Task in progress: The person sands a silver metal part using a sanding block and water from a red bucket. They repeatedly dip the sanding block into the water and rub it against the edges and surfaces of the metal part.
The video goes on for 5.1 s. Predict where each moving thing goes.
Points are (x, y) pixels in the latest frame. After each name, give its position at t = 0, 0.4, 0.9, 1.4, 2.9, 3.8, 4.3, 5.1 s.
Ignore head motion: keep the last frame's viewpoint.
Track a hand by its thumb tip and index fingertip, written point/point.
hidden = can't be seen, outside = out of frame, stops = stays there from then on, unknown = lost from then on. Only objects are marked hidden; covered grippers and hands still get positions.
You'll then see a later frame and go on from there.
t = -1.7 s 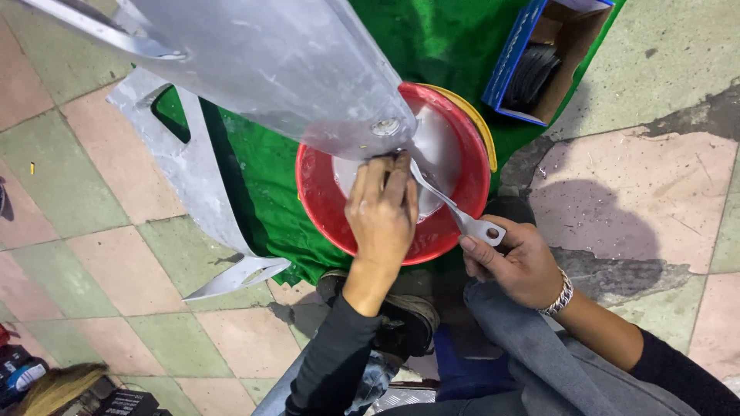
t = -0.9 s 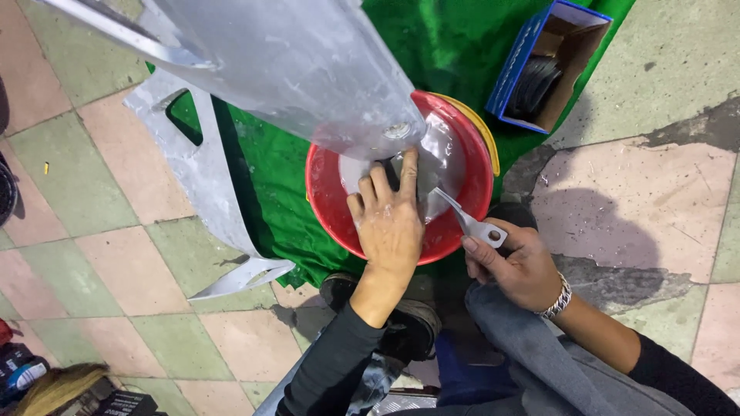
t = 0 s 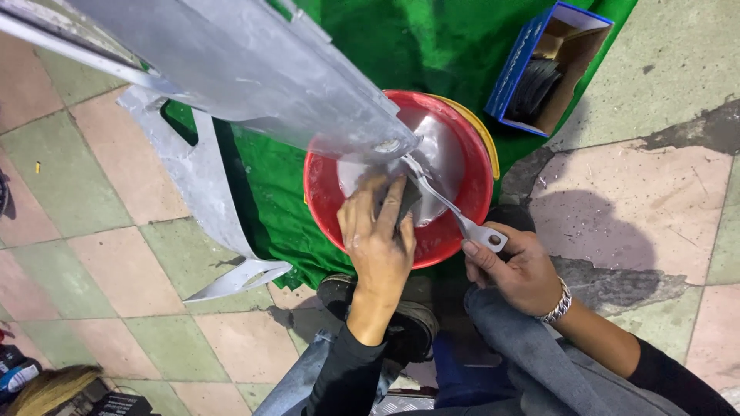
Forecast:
silver fairing panel: (272, 72) (296, 73) (302, 74) (304, 71) (298, 73) stops
dark sanding pad: (399, 199) (422, 196) (407, 182) (414, 177) (417, 190) (438, 207) (440, 203) (426, 196)
left hand: (408, 201)/(406, 177) (423, 202)/(419, 174) (419, 202)/(408, 157) (418, 196)/(410, 157) (417, 191)/(420, 179) (435, 214)/(445, 209) (440, 213)/(449, 195) (431, 204)/(438, 195)

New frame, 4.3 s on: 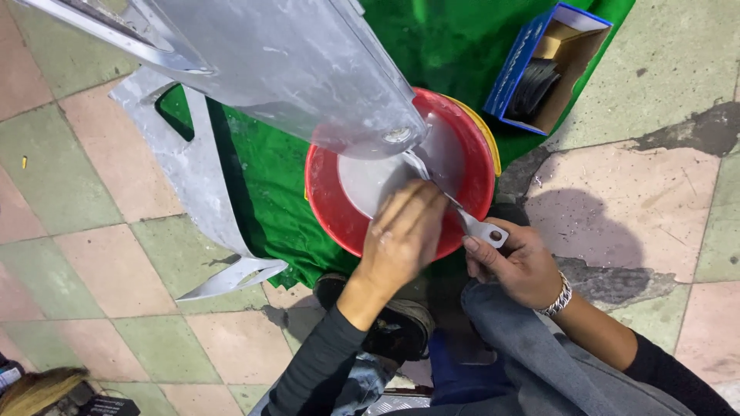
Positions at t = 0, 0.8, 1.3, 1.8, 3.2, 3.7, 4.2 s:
silver fairing panel: (303, 66) (299, 66) (304, 63) (305, 59) (294, 52) (285, 55) (298, 51)
dark sanding pad: (442, 199) (427, 192) (454, 208) (416, 196) (425, 155) (429, 163) (423, 165)
left hand: (442, 208)/(451, 190) (433, 199)/(440, 191) (440, 226)/(460, 196) (420, 219)/(415, 173) (412, 147)/(406, 160) (416, 150)/(411, 158) (410, 151)/(406, 162)

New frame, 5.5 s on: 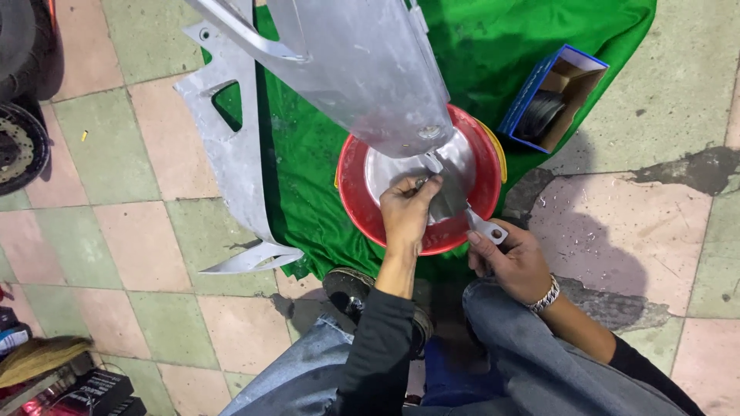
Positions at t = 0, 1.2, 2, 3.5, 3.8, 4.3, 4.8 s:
silver fairing panel: (356, 60) (343, 57) (352, 60) (364, 74) (362, 71) stops
dark sanding pad: (445, 196) (469, 207) (439, 169) (439, 194) (421, 168) (423, 171) (444, 199)
left hand: (441, 179)/(433, 185) (462, 194)/(458, 197) (436, 158)/(432, 169) (441, 173)/(435, 185) (437, 156)/(431, 166) (437, 157)/(433, 164) (451, 184)/(448, 192)

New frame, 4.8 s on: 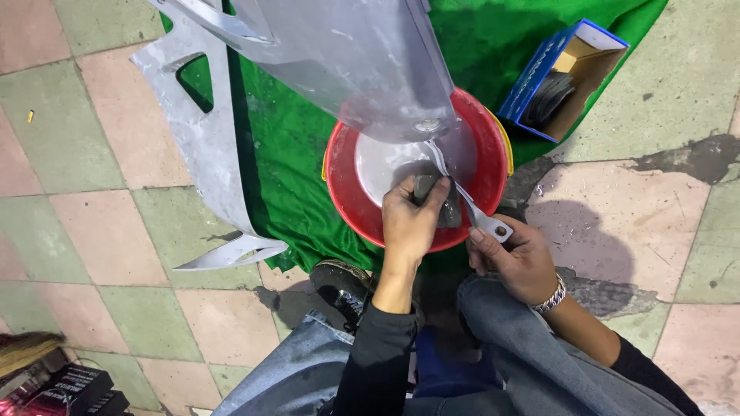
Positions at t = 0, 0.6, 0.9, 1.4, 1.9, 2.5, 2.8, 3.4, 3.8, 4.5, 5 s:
dark sanding pad: (439, 199) (420, 163) (419, 164) (425, 173) (444, 200) (444, 203) (446, 205) (441, 196) (451, 207) (425, 172) (404, 189)
left hand: (447, 182)/(443, 191) (435, 146)/(430, 155) (432, 147)/(425, 158) (437, 156)/(432, 164) (469, 191)/(455, 193) (465, 192)/(457, 193) (463, 200)/(456, 193) (462, 192)/(455, 188) (469, 200)/(464, 196) (441, 159)/(431, 162) (419, 197)/(416, 189)

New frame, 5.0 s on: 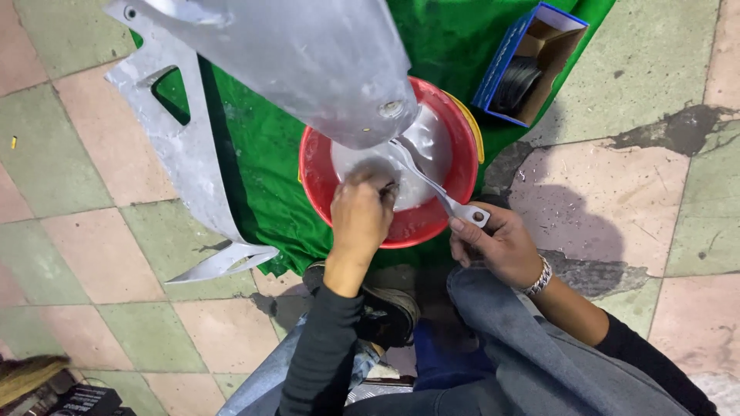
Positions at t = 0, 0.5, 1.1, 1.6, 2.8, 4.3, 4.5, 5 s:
silver fairing panel: (314, 52) (339, 73) (530, 50) (578, 115) (582, 155) (603, 130) (644, 151) (628, 149)
dark sanding pad: (382, 185) (350, 182) (346, 152) (359, 149) (366, 137) (377, 166) (346, 175) (347, 167)
left hand: (397, 192)/(393, 184) (362, 180)/(362, 176) (362, 158)/(357, 151) (371, 154)/(370, 146) (384, 158)/(375, 137) (404, 168)/(396, 145) (364, 173)/(359, 170) (358, 162)/(356, 152)
right hand: (454, 220)/(459, 242) (475, 204)/(474, 226) (404, 263)/(408, 266) (446, 218)/(477, 202) (481, 206)/(482, 194) (447, 146)/(486, 137) (443, 157)/(480, 148) (427, 138)/(447, 135)

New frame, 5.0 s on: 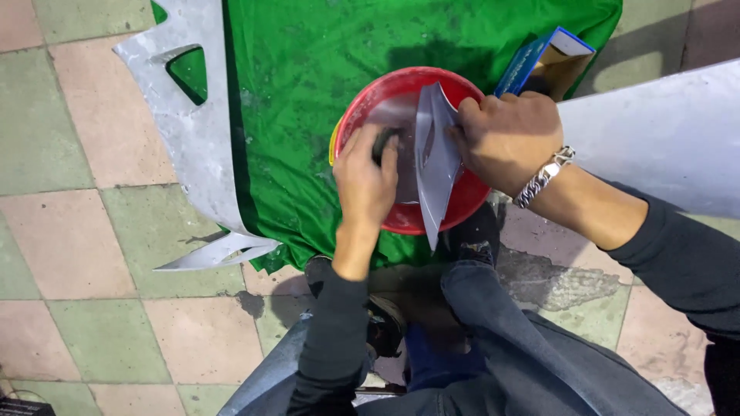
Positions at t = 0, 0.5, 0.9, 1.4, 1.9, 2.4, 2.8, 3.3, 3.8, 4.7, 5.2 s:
silver fairing panel: (636, 139) (462, 48) (251, 80) (275, 148) (295, 157) (244, 188) (224, 209) (252, 226) (261, 251) (279, 237) (278, 250)
dark sanding pad: (384, 144) (352, 192) (394, 211) (404, 185) (426, 154) (409, 184) (401, 177) (401, 193) (469, 137) (441, 140) (384, 192)
left hand: (395, 140)/(395, 130) (376, 208)/(371, 192) (395, 200)/(385, 201) (413, 173)/(398, 166) (397, 224)/(395, 175) (332, 226)/(345, 153) (353, 208)/(367, 179) (352, 229)/(366, 193) (353, 231)/(353, 192) (358, 221)/(350, 192) (373, 220)/(359, 197)
right hand: (459, 126)/(478, 124) (406, 145)/(409, 133) (341, 173)/(341, 175) (411, 185)/(431, 161) (420, 174)/(431, 154) (409, 198)/(416, 197) (402, 189)/(408, 193) (416, 206)/(427, 208) (476, 164)/(485, 148) (456, 146)/(451, 136) (400, 198)/(386, 186)

